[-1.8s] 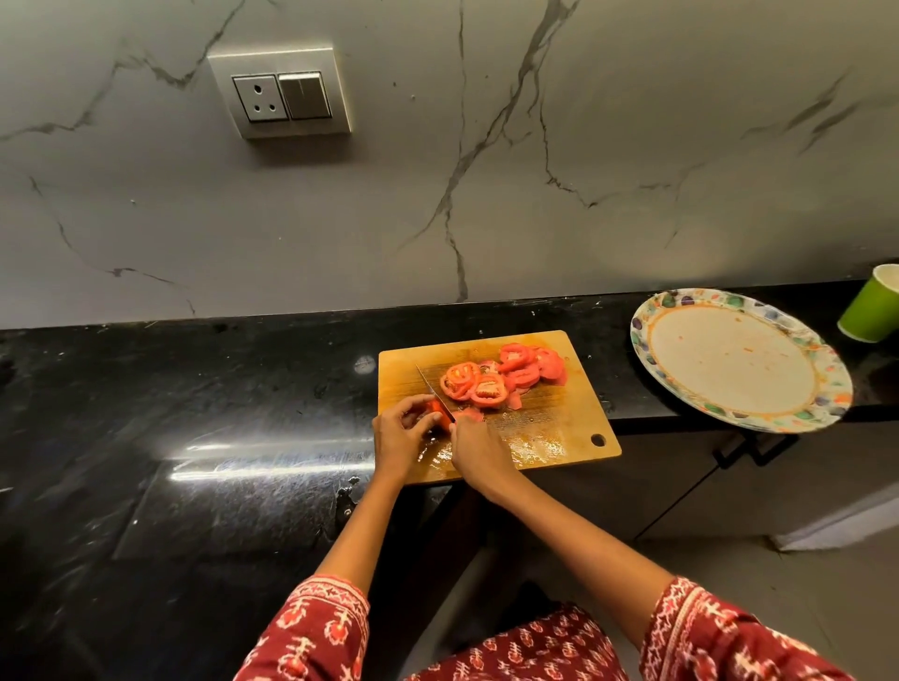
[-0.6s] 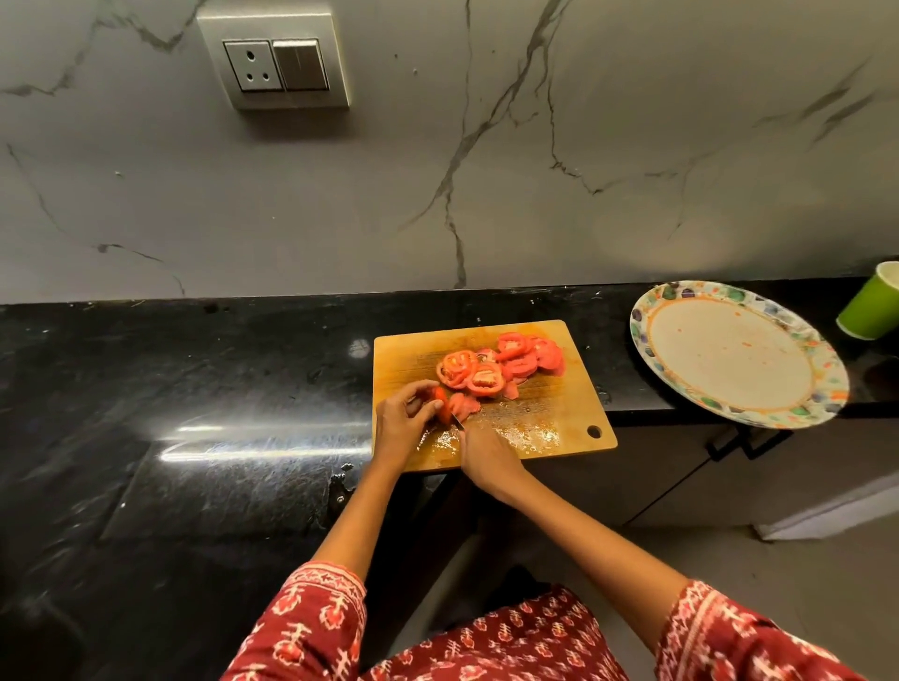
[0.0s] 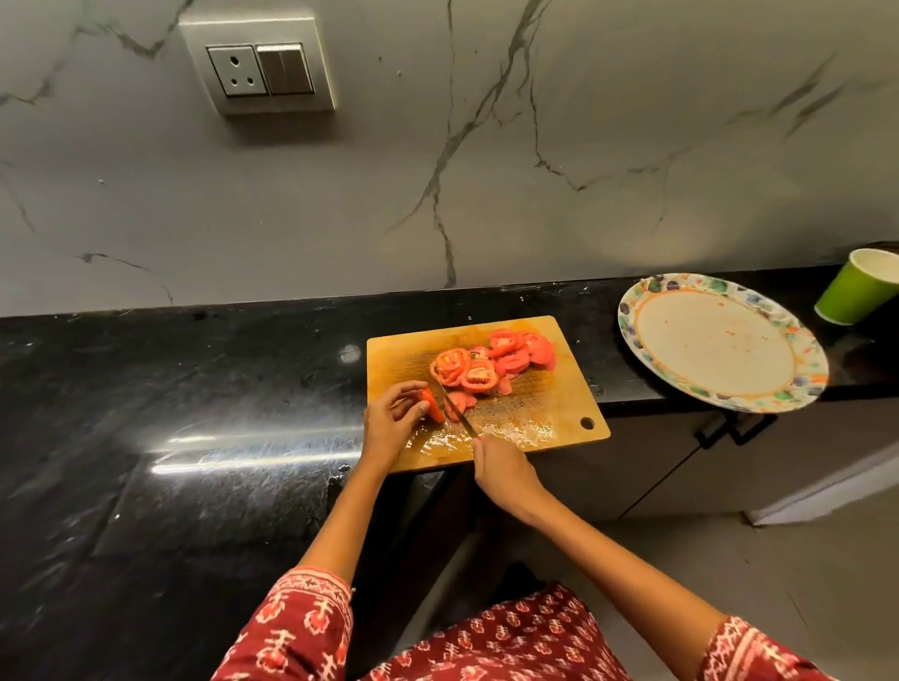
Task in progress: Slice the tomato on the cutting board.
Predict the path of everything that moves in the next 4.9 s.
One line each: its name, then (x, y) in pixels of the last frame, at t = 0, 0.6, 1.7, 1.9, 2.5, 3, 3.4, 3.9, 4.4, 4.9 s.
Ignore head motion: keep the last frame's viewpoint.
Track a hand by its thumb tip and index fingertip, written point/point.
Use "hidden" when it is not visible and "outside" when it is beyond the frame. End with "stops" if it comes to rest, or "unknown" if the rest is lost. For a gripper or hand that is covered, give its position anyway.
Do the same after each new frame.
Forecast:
knife with red handle: (465, 423) (450, 408) (473, 377) (486, 376) (491, 371) (477, 375) (449, 393) (452, 390) (454, 392) (452, 384)
tomato chunk: (431, 404) (434, 405) (420, 396) (421, 405) (431, 391) (435, 381) stops
left hand: (426, 404)/(425, 384) (433, 405)/(423, 383) (433, 409)/(410, 361) (436, 409)/(410, 364) (445, 412)/(431, 367) (450, 400)/(444, 362) (445, 404)/(431, 371) (441, 396)/(431, 365) stops
right hand: (472, 438)/(476, 459) (458, 420)/(459, 443) (480, 392)/(478, 417) (494, 391)/(490, 413) (494, 388)/(489, 410) (483, 393)/(480, 418) (458, 409)/(454, 429) (461, 406)/(459, 426) (462, 407)/(462, 425) (459, 398)/(458, 412)

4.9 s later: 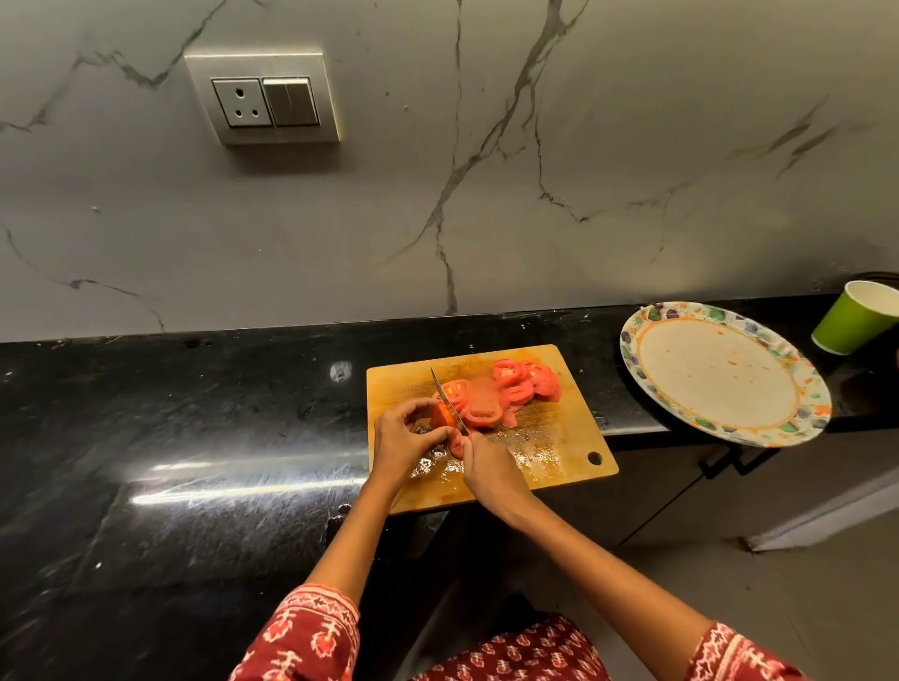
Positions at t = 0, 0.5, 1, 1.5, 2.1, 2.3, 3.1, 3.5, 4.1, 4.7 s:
knife with red handle: (457, 418) (449, 426) (450, 418) (446, 419) (446, 420) (446, 420) (441, 423) (435, 423) stops
tomato chunk: (445, 416) (435, 416) (436, 414) (439, 418) (440, 422) (438, 416) (424, 409) (419, 409) (418, 408) (408, 406)
left hand: (452, 429)/(437, 401) (443, 430)/(432, 404) (447, 425)/(428, 411) (436, 406)/(437, 416) (437, 407)/(438, 416) (439, 408)/(440, 415) (432, 412)/(430, 415) (424, 410)/(419, 413) (417, 406)/(414, 410) (409, 399)/(409, 409)
right hand: (464, 434)/(463, 447) (455, 441)/(456, 445) (457, 430)/(464, 441) (456, 433)/(462, 444) (455, 434)/(458, 441) (454, 432)/(459, 441) (448, 431)/(455, 437) (448, 431)/(451, 432) stops

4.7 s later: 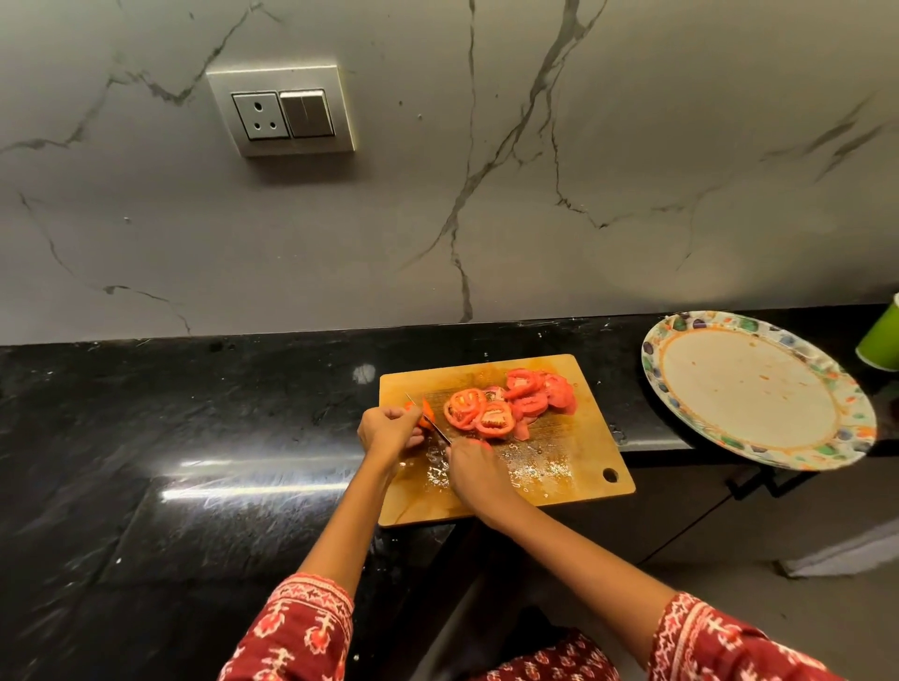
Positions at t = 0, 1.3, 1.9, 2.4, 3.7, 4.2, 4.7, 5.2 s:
tomato chunk: (419, 414) (417, 408) (414, 404) (411, 404) (427, 412) (404, 432) (417, 436) (421, 423)
left hand: (420, 407)/(420, 418) (419, 414)/(417, 416) (421, 418)/(421, 424) (422, 415)/(424, 427) (416, 420)/(413, 416) (395, 416)/(397, 420) (412, 427)/(411, 429) (417, 408)/(413, 414)

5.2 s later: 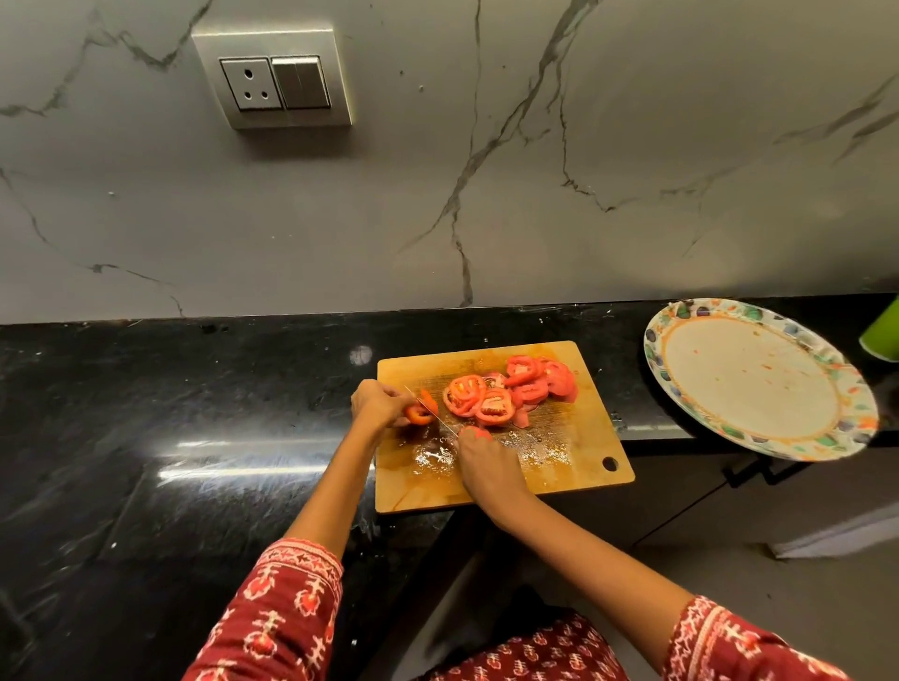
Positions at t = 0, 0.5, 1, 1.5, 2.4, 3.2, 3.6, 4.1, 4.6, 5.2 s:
knife with red handle: (447, 425) (443, 420) (442, 420) (446, 422) (441, 426) (436, 437) (435, 434) (450, 456) (481, 430) (575, 372)
tomato chunk: (420, 410) (420, 394) (421, 395) (429, 397) (432, 402) (420, 417) (416, 425) (410, 424) (422, 413) (448, 410)
left hand: (416, 395)/(412, 401) (432, 409)/(430, 415) (434, 417)/(428, 417) (428, 412)/(421, 402) (419, 408)/(416, 409) (412, 390)/(408, 410) (414, 402)/(410, 407) (412, 405)/(407, 411) (426, 400)/(412, 389) (481, 438)/(425, 381)
right hand: (471, 439)/(464, 434) (459, 435)/(459, 428) (446, 425)/(451, 438) (450, 429)/(448, 449) (441, 427)/(439, 457) (456, 452)/(449, 447) (459, 455)/(453, 451) (469, 475)/(468, 478) (486, 444)/(492, 451) (571, 396)/(579, 397)

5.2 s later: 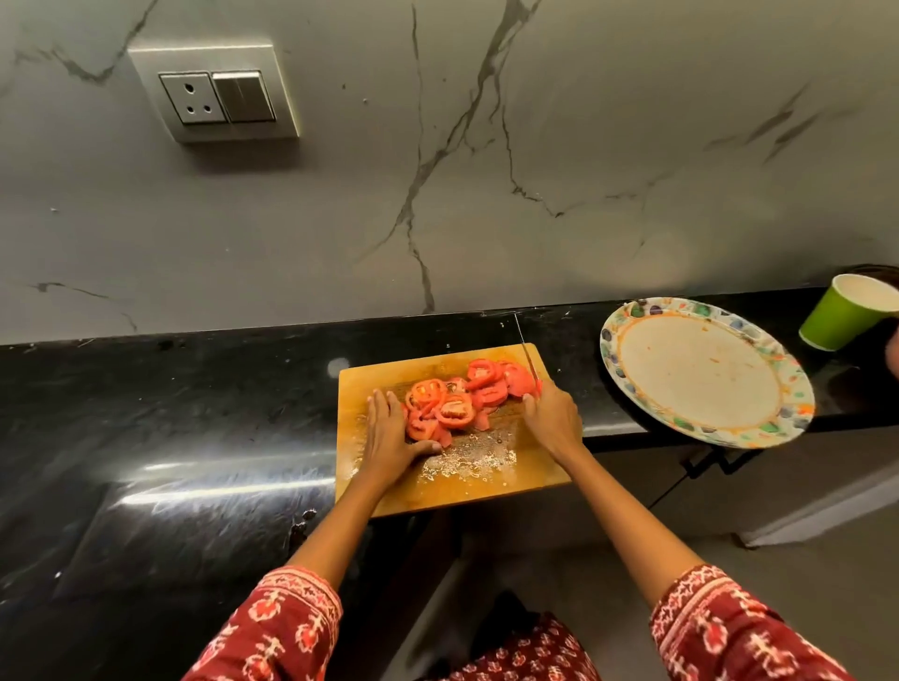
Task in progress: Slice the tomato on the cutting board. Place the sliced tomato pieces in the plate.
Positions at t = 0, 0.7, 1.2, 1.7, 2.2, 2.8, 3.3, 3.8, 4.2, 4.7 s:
knife with red handle: (532, 372) (530, 367) (579, 382) stops
tomato chunk: (407, 416) (404, 396) (392, 393) (405, 378) stops
wooden cutting board: (459, 428) (455, 429) (455, 430) (454, 428) (462, 409) stops
tomato slice: hidden hidden hidden hidden hidden (494, 373) (492, 357) (576, 369) (748, 360) (771, 368)
left hand: (442, 442)/(385, 388) (442, 434)/(398, 379) (437, 410)/(420, 371) (415, 430)/(386, 417) (423, 421)/(392, 415) (411, 401)/(411, 387) (425, 384)/(426, 370) (507, 363)/(511, 348) (650, 368)/(649, 357) (682, 355)/(680, 349)
right hand: (529, 396)/(537, 397) (527, 383)/(535, 392) (589, 404)/(592, 403) (537, 420)/(542, 408) (516, 428)/(527, 417) (466, 386)/(477, 390) (489, 359)/(489, 361) (592, 364)/(588, 356) (764, 356)/(762, 349) (800, 366)/(795, 367)

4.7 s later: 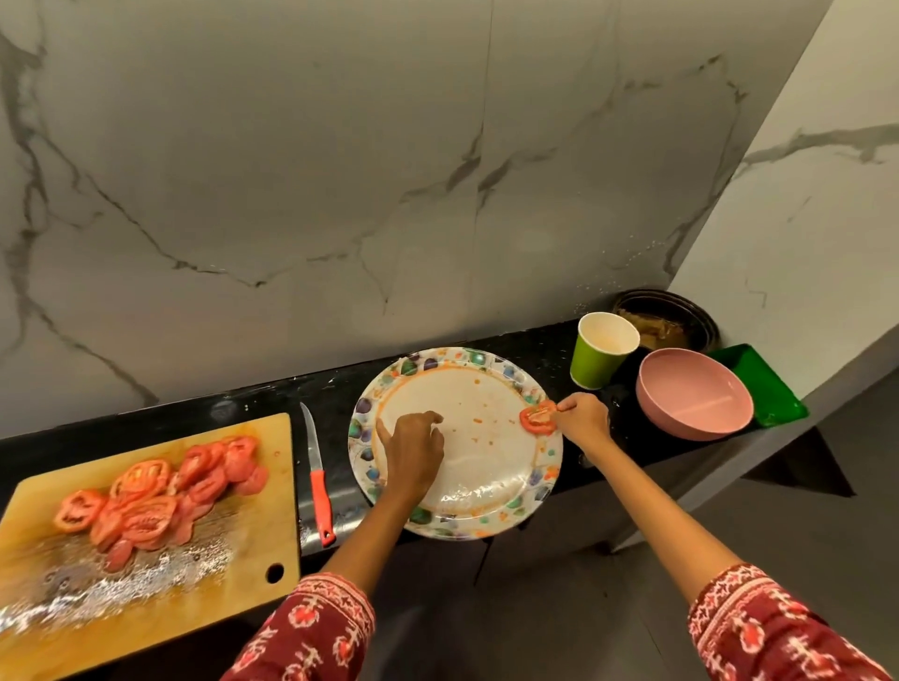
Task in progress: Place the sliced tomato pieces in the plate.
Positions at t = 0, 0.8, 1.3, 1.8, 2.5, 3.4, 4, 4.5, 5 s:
tomato slice: (539, 417) (514, 415) stops
tomato slice: (201, 462) (201, 462) (201, 462) (166, 471) (229, 463) (512, 411) (517, 408) (511, 414) (492, 425)
left hand: (432, 425)/(436, 414) (379, 450)/(382, 436) (205, 498)/(216, 482) outside/(23, 540) (179, 486)/(193, 463) (503, 438)/(487, 404) (524, 429)/(509, 393) (460, 420)/(458, 395) (135, 491)/(139, 471)
right hand: (559, 416)/(557, 415) (531, 397)/(531, 390) (342, 446)/(342, 437) (184, 459)/(202, 450) (265, 452)/(269, 440) (527, 401)/(524, 398) (542, 395)/(533, 401) (519, 376)/(515, 383) (277, 432)/(281, 431)

